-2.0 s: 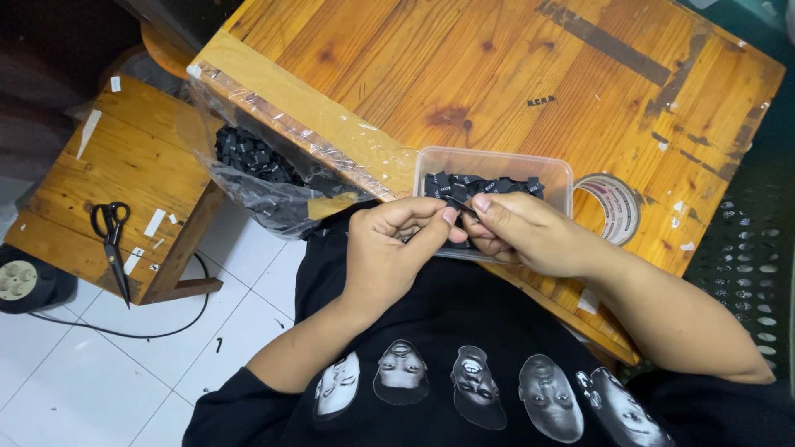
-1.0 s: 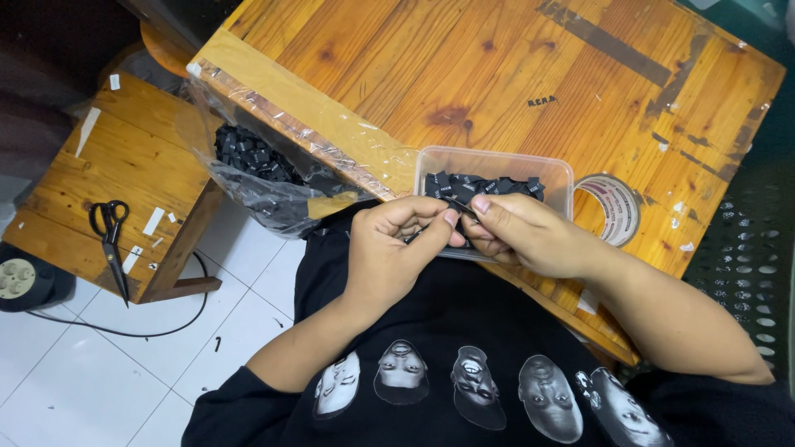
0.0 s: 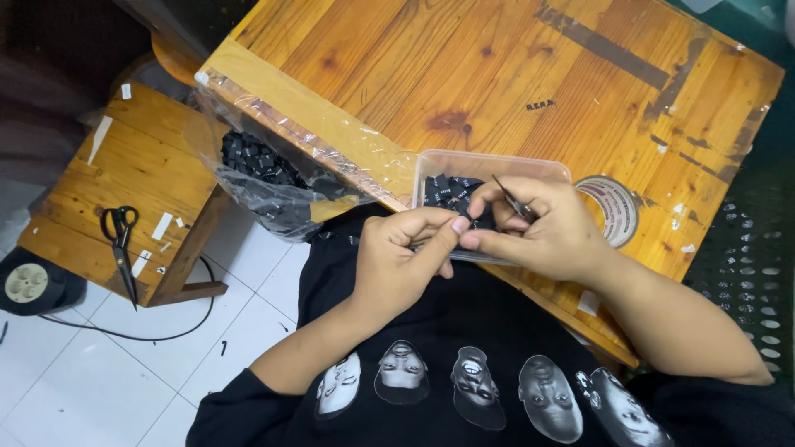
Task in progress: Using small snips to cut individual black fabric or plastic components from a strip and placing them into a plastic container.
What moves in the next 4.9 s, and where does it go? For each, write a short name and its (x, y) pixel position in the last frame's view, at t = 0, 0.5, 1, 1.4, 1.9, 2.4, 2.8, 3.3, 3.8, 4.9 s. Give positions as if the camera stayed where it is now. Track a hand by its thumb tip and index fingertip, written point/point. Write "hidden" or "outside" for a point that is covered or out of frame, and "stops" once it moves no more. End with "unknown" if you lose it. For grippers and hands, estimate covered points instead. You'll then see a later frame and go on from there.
small metal thread snips: (518, 206) (533, 175) (515, 173) (484, 216) (486, 220) (479, 216) (474, 215) stops
black fabric label strip: (468, 223) (475, 212) (465, 200) (436, 194) (454, 209) stops
left hand: (460, 222)/(470, 226) (461, 229)/(474, 222) (454, 219)/(460, 218) (434, 200)/(437, 191) (454, 217)/(463, 210) stops
right hand: (464, 243)/(470, 213) (487, 198)/(485, 192) (505, 184)/(486, 196) (486, 194)/(470, 242) (488, 193)/(487, 248) (484, 190)/(491, 245) (482, 191)/(498, 247) (478, 195)/(491, 246) (477, 195)/(492, 248) (475, 196)/(495, 252)

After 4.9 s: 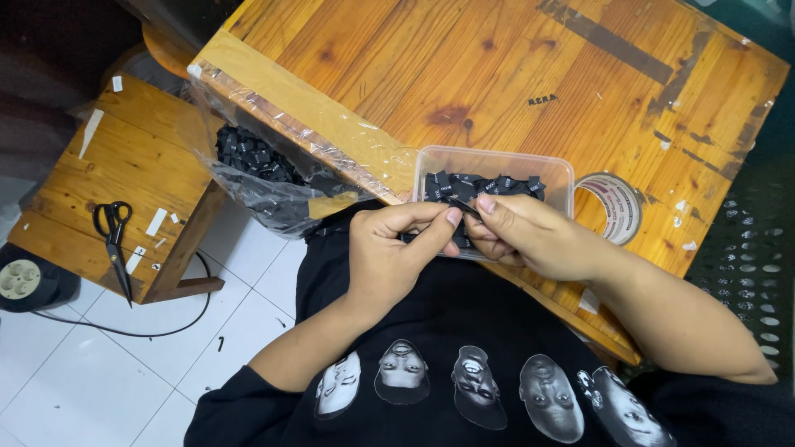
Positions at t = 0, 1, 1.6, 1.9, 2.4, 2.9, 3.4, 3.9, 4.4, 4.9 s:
small metal thread snips: (473, 214) (483, 207) (535, 180) (544, 170) (511, 191) (482, 216) (478, 214) (474, 212) stops
black fabric label strip: (456, 207) (455, 206) (473, 212) (480, 209) (450, 194) (448, 200) (454, 203) stops
left hand: (457, 215)/(464, 210) (454, 215)/(463, 212) (465, 224)/(479, 237) (474, 233)/(485, 236) (445, 209)/(454, 210) (446, 203)/(454, 201) (450, 207)/(457, 201) (452, 209)/(458, 201) (453, 208)/(459, 199) (450, 211)/(457, 206)
right hand: (477, 193)/(497, 250) (488, 186)/(488, 242) (483, 195)/(482, 187) (498, 190)/(495, 184) (523, 173)/(480, 201) (486, 192)/(477, 244) (484, 191)/(488, 246) (479, 191)/(494, 246) stops

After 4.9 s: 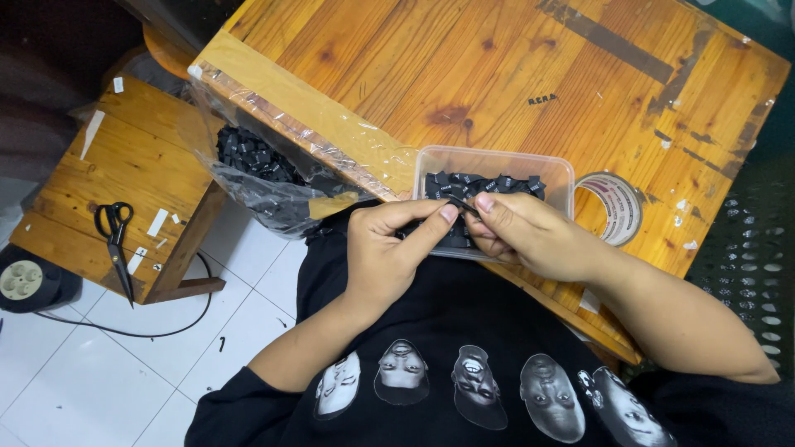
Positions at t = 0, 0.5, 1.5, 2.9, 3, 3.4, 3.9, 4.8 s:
small metal thread snips: (472, 210) (471, 210) (556, 173) (480, 216) (480, 216) (473, 214) stops
black fabric label strip: (453, 205) (453, 205) (490, 220) (456, 203) stops
left hand: (451, 210)/(457, 206) (452, 211)/(459, 206) (477, 237)/(488, 251) (450, 205)/(457, 200) stops
right hand: (476, 192)/(496, 248) (477, 192)/(492, 248) (507, 182)/(499, 187) (482, 196)/(486, 253) (479, 196)/(486, 254) (474, 195)/(488, 251) stops

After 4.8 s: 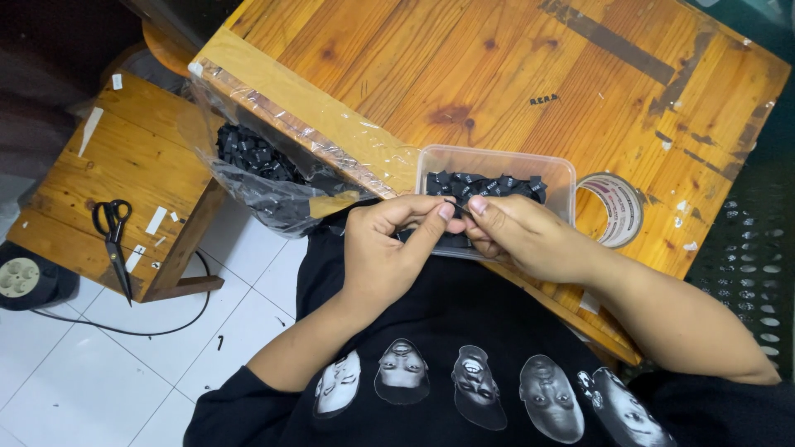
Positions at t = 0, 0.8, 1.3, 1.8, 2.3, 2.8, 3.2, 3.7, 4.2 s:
small metal thread snips: (468, 212) (534, 181) (536, 180) (491, 212) (484, 215) (477, 213) stops
black fabric label strip: (455, 205) (477, 211) (478, 206) (448, 194) (459, 204) stops
left hand: (450, 206)/(460, 201) (474, 229)/(466, 220) (463, 224)/(468, 215) (454, 204)/(453, 195) (459, 213)/(459, 203) (457, 213)/(458, 206) stops
right hand: (470, 195)/(489, 249) (483, 197)/(485, 189) (490, 194)/(493, 187) (491, 192)/(493, 246) (483, 192)/(494, 250) (478, 192)/(501, 250) (478, 195)/(500, 249) stops

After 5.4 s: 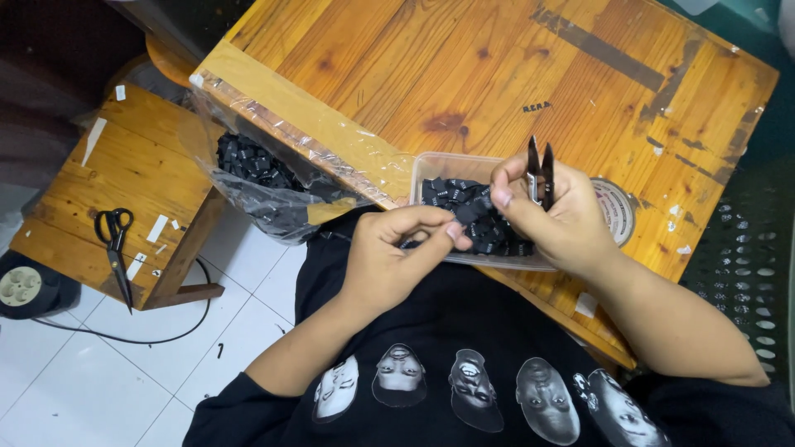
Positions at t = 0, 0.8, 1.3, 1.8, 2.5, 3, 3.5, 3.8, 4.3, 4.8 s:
small metal thread snips: (540, 176) (483, 223) (474, 219) (468, 216) stops
black fabric label strip: (471, 212) (449, 207) stops
left hand: (461, 229)/(468, 228) (454, 215)/(455, 207) (449, 219)/(451, 211) (447, 216)/(450, 212) (447, 216)/(452, 213) stops
right hand: (492, 192)/(493, 186) (482, 200)/(476, 255) (477, 200)/(483, 257) (474, 195)/(486, 250) (474, 197)/(488, 252) (470, 198)/(488, 252) stops

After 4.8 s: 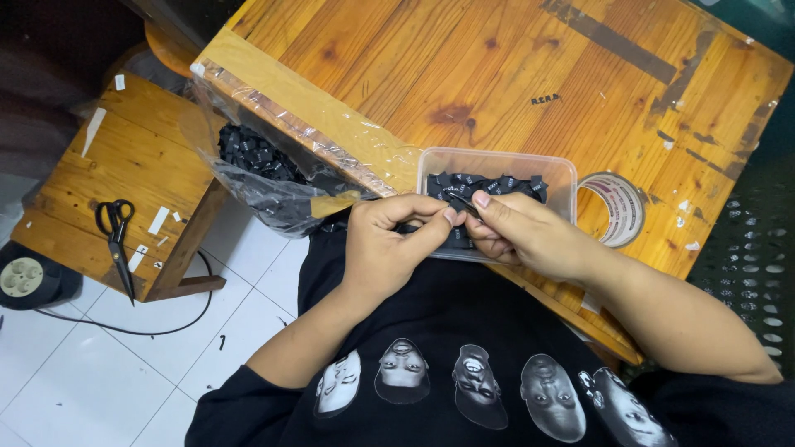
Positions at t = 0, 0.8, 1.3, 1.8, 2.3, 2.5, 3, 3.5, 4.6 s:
small metal thread snips: (470, 207) (520, 189) (542, 173) (489, 218) stops
black fabric label strip: (453, 205) (461, 210) (478, 206) (444, 193) (457, 204) (458, 205) (460, 208) stops
left hand: (452, 213)/(456, 212) (455, 215)/(463, 212) (468, 225)/(476, 222) (444, 202)/(452, 200) (457, 209)/(463, 209) (457, 208)/(464, 212) (457, 206)/(466, 218) (459, 207)/(470, 221) (459, 206)/(468, 229)
right hand: (474, 192)/(496, 243) (476, 214)/(476, 194) (495, 187)/(494, 183) (496, 197)/(476, 252) (489, 193)/(486, 252) (485, 190)/(491, 252) (486, 194)/(498, 253) (488, 198)/(504, 257) (490, 197)/(506, 255)

